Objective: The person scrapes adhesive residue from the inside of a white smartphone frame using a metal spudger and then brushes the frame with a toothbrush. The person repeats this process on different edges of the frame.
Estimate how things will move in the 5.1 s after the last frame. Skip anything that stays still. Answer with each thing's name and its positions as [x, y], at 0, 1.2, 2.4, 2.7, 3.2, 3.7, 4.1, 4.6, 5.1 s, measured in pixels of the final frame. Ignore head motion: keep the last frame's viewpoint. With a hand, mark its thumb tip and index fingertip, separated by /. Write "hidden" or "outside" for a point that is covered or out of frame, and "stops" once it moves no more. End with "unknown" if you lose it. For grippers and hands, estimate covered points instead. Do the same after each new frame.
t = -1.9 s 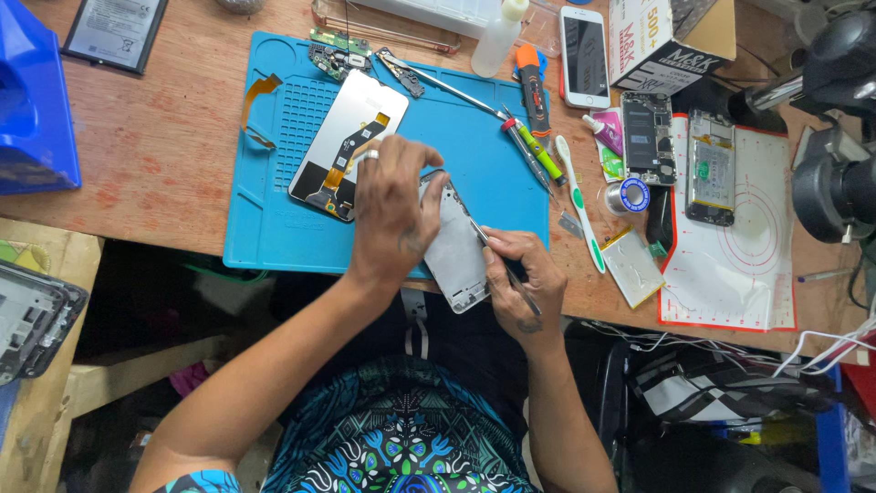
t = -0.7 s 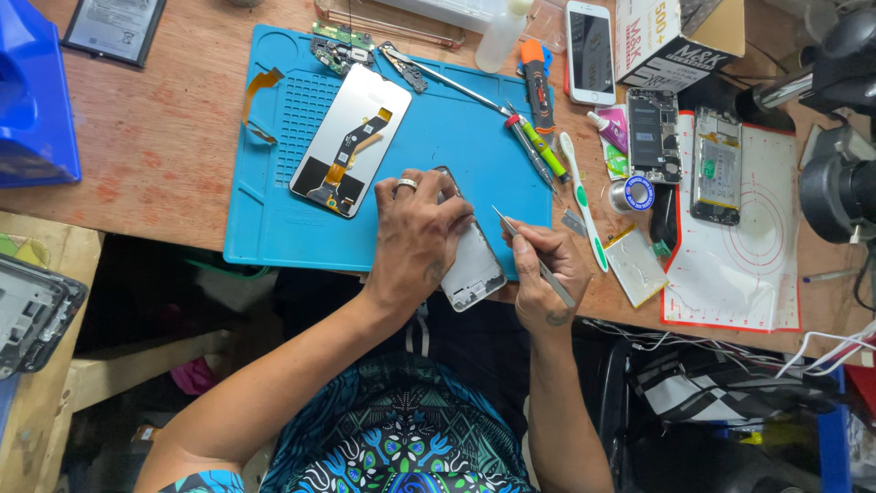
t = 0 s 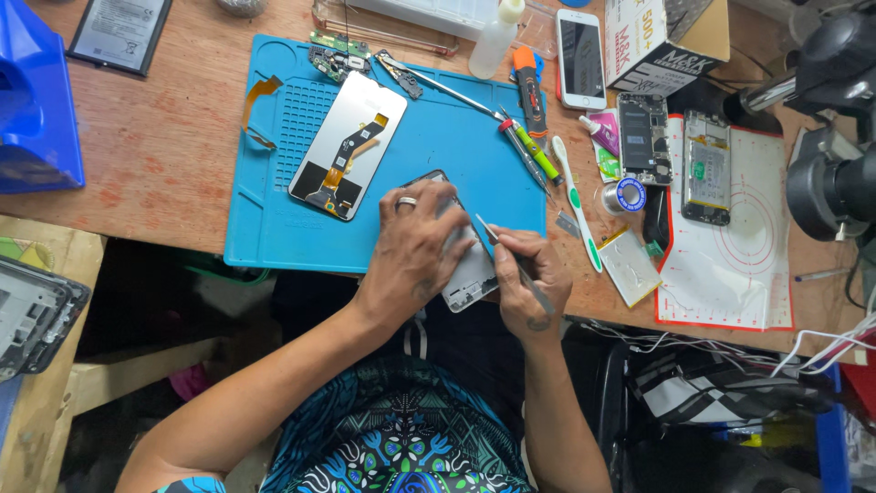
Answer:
metal tweezers (spudger): [517, 267] [500, 251] [498, 247] [501, 243] [489, 243] [483, 230] [492, 254] [483, 211] [496, 228]
left hand: [474, 243]/[464, 221] [468, 251]/[427, 176] stops
right hand: [499, 247]/[501, 241] [483, 232]/[484, 222] [480, 228]/[482, 219] [483, 226]/[484, 216] [473, 226]/[472, 214] [467, 212]/[469, 203] [478, 239]/[482, 230] [466, 198]/[469, 187] [478, 209]/[478, 199]

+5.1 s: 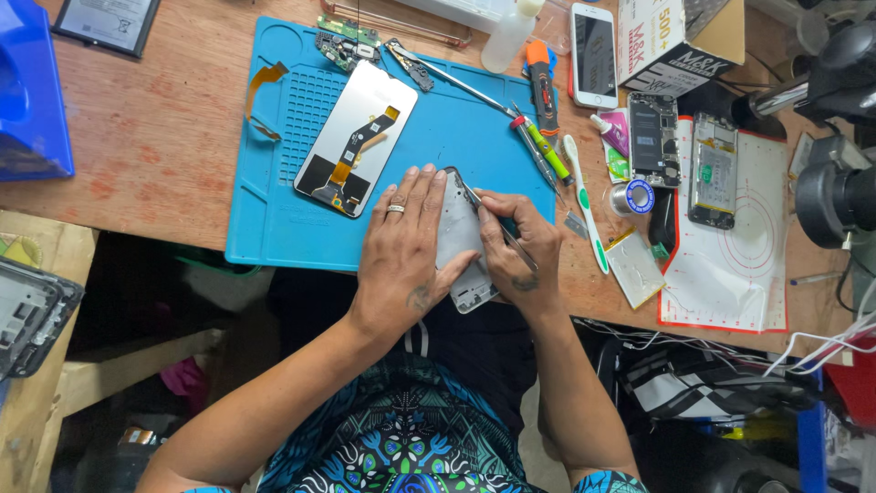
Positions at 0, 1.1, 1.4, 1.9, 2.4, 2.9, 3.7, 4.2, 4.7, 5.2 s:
metal tweezers (spudger): [502, 230] [513, 187] [504, 209] [522, 178] [501, 203] [515, 202] [504, 204] [505, 206] [499, 206] [504, 218]
left hand: [476, 257]/[437, 176] [475, 259]/[435, 173] [469, 275]/[445, 174] [471, 274]/[440, 166] [478, 269]/[433, 171] stops
right hand: [485, 210]/[485, 201] [485, 173]/[481, 171] [484, 194]/[485, 188] [489, 167]/[487, 168] [471, 186]/[477, 180] [489, 179]/[493, 177] [473, 183]/[479, 182] [473, 185]/[479, 182] [473, 183]/[483, 183] [481, 191]/[489, 189]

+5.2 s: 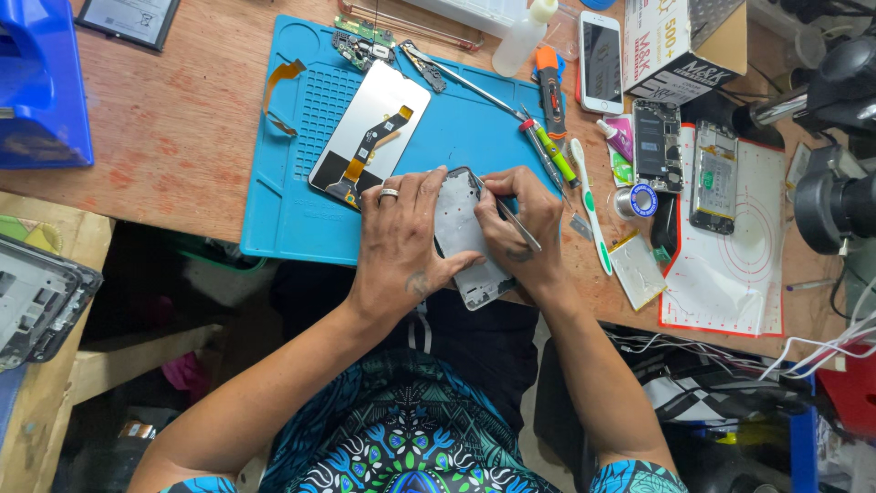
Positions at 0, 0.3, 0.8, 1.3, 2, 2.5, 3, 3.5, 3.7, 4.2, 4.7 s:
metal tweezers (spudger): [509, 216] [509, 240] [530, 297] [522, 228] [526, 259] [541, 310] [518, 235] [523, 243] [547, 300] [528, 264] [533, 259]
right hand: [487, 189]/[496, 187] [493, 211]/[502, 209] [512, 261]/[521, 265] [496, 202]/[498, 197] [506, 232]/[513, 229] [522, 277]/[528, 281] [496, 207]/[503, 205] [500, 216]/[506, 213] [524, 268]/[528, 265] [509, 238]/[518, 237] [508, 237]/[514, 232]

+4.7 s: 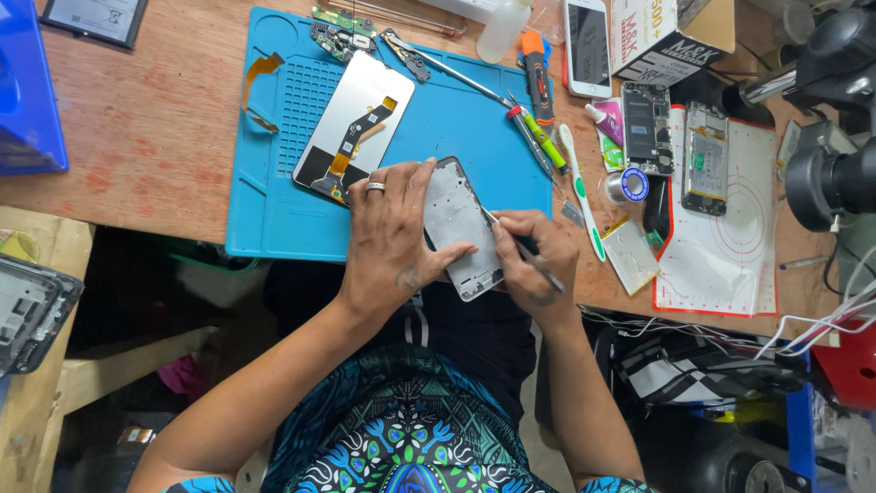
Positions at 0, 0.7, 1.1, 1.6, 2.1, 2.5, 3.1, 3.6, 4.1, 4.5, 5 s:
white smartphone frame: [456, 229] [477, 220] [454, 211] [458, 223] [455, 226] [452, 223] [456, 230] [456, 228] stops
metal tweezers (spudger): [524, 251] [546, 261] [572, 208] [557, 214] stops
white and green toothbrush: [582, 193] [582, 193] [582, 193] [592, 193] [497, 212] [521, 301] [495, 237] [523, 273] [508, 293] [491, 229] [623, 239]
left hand: [479, 256]/[429, 160] [459, 201]/[418, 131] [444, 184]/[394, 118] [444, 161]/[420, 151] [429, 157]/[417, 138] [426, 158]/[420, 140] [426, 162]/[424, 141] [425, 161]/[421, 134] [423, 162]/[415, 131] [424, 160]/[412, 122] [422, 160]/[416, 129]
right hand: [499, 228]/[505, 223] [515, 239]/[518, 230] [549, 211]/[567, 217] [594, 211]/[602, 206] [504, 238]/[499, 205] [526, 327]/[526, 294] [497, 261]/[495, 224] [534, 303]/[535, 269] [514, 320]/[514, 288] [494, 255]/[491, 226] [622, 263]/[632, 230]

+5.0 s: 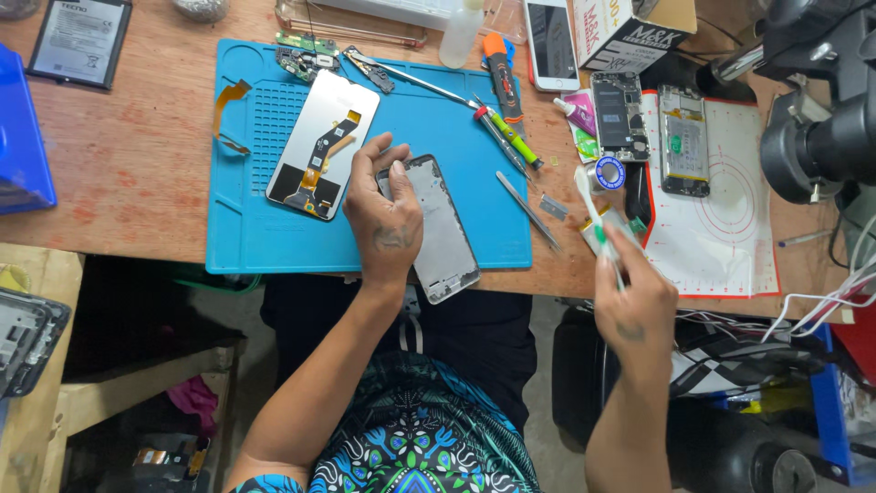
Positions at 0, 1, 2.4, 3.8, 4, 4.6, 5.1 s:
metal tweezers (spudger): [527, 210] [539, 244] [473, 255] [463, 238] [449, 216] [460, 239] [533, 271]
white and green toothbrush: [600, 231] [591, 191] stops
left hand: [395, 169]/[389, 141] [445, 318]/[442, 243] [437, 305]/[450, 260] [436, 304]/[449, 262] [437, 302]/[448, 257] [438, 300]/[446, 262] [441, 291]/[413, 203]
right hand: [606, 256]/[612, 223] [552, 270]/[560, 236] [476, 269]/[470, 254] [473, 261]/[460, 235] [458, 244]/[449, 214] [472, 264]/[463, 237] [506, 267]/[513, 246]

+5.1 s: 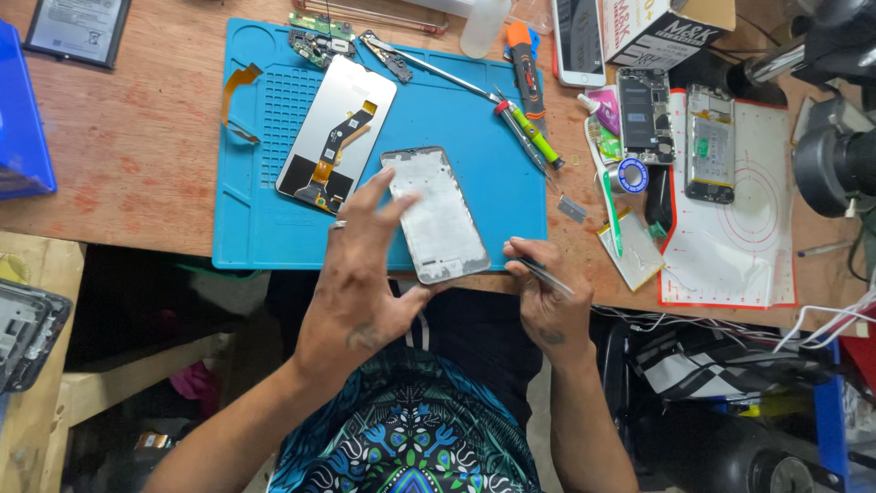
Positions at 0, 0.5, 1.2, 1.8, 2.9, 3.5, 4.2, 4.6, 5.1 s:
white smartphone frame: [435, 215] [430, 193] [444, 180] [437, 181] [434, 180] [434, 183] [434, 180] [430, 189] [431, 196]
metal tweezers (spudger): [539, 271] [503, 257] [488, 293] [477, 258] [465, 181] [465, 182] [548, 237] [484, 241] [484, 237]
left hand: [441, 288]/[412, 197] [432, 256]/[370, 188] [453, 224]/[419, 166] [445, 231]/[402, 165] [444, 233]/[402, 168] [444, 234]/[401, 168] [426, 218]/[397, 164] [409, 229]/[394, 169] [412, 230]/[402, 172]
right hand: [510, 262]/[518, 240] [511, 277]/[500, 250] [479, 287]/[483, 276] [470, 262]/[471, 244] [456, 185]/[455, 164] [456, 181]/[455, 163] [523, 266]/[521, 244] [452, 250]/[458, 219] [459, 257]/[460, 240]

